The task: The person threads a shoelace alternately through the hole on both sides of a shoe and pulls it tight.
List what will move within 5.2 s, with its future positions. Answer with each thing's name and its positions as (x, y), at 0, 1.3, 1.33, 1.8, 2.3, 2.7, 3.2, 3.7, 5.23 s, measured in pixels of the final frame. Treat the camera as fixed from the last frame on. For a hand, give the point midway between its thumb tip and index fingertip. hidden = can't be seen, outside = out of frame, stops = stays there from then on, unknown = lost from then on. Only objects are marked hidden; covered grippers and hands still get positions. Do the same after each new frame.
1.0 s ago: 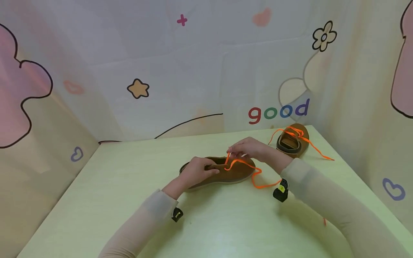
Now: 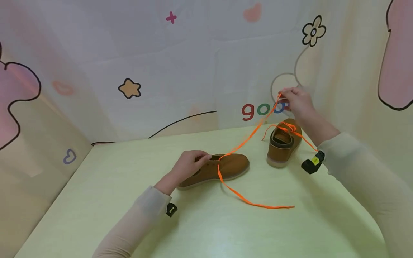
left hand: (213, 158) (207, 151) (207, 151) (207, 152) (208, 152) (208, 152) (207, 150) (208, 163) (209, 165)
right hand: (275, 95) (215, 152) (215, 152) (217, 130) (226, 92) (234, 80) (233, 81) (222, 130) (201, 127)

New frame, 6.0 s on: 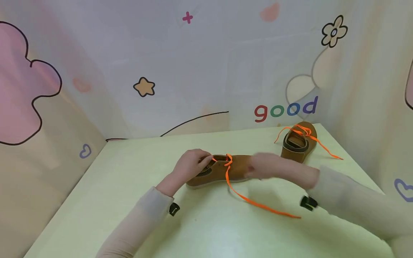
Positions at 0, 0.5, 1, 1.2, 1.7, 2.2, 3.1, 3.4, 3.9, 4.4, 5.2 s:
orange shoelace: (228, 165) (229, 165) (230, 166) (230, 165) (230, 164) (230, 163) (228, 159) (227, 155) (228, 157) (229, 163) (209, 158)
left hand: (215, 158) (219, 154) (219, 153) (219, 153) (219, 152) (219, 151) (218, 150) (218, 150) (216, 160) stops

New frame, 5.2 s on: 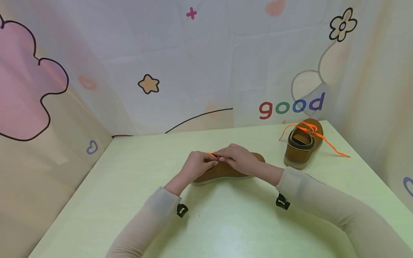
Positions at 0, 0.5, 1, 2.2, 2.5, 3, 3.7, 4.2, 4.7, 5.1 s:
orange shoelace: (213, 156) (228, 154) (225, 160) (230, 155) (229, 155) (227, 159) (228, 158) (228, 157) (226, 155) (226, 154)
left hand: (219, 160) (219, 160) (198, 154) (212, 154) (221, 150) stops
right hand: (218, 154) (220, 123) unknown

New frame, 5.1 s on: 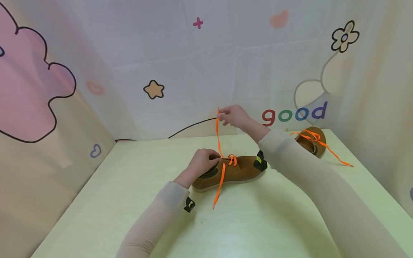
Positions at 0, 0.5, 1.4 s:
brown leather shoe: (229, 173) (228, 173) (256, 161)
left hand: (222, 157) (206, 166) (239, 162)
right hand: (221, 116) (249, 185) (273, 215)

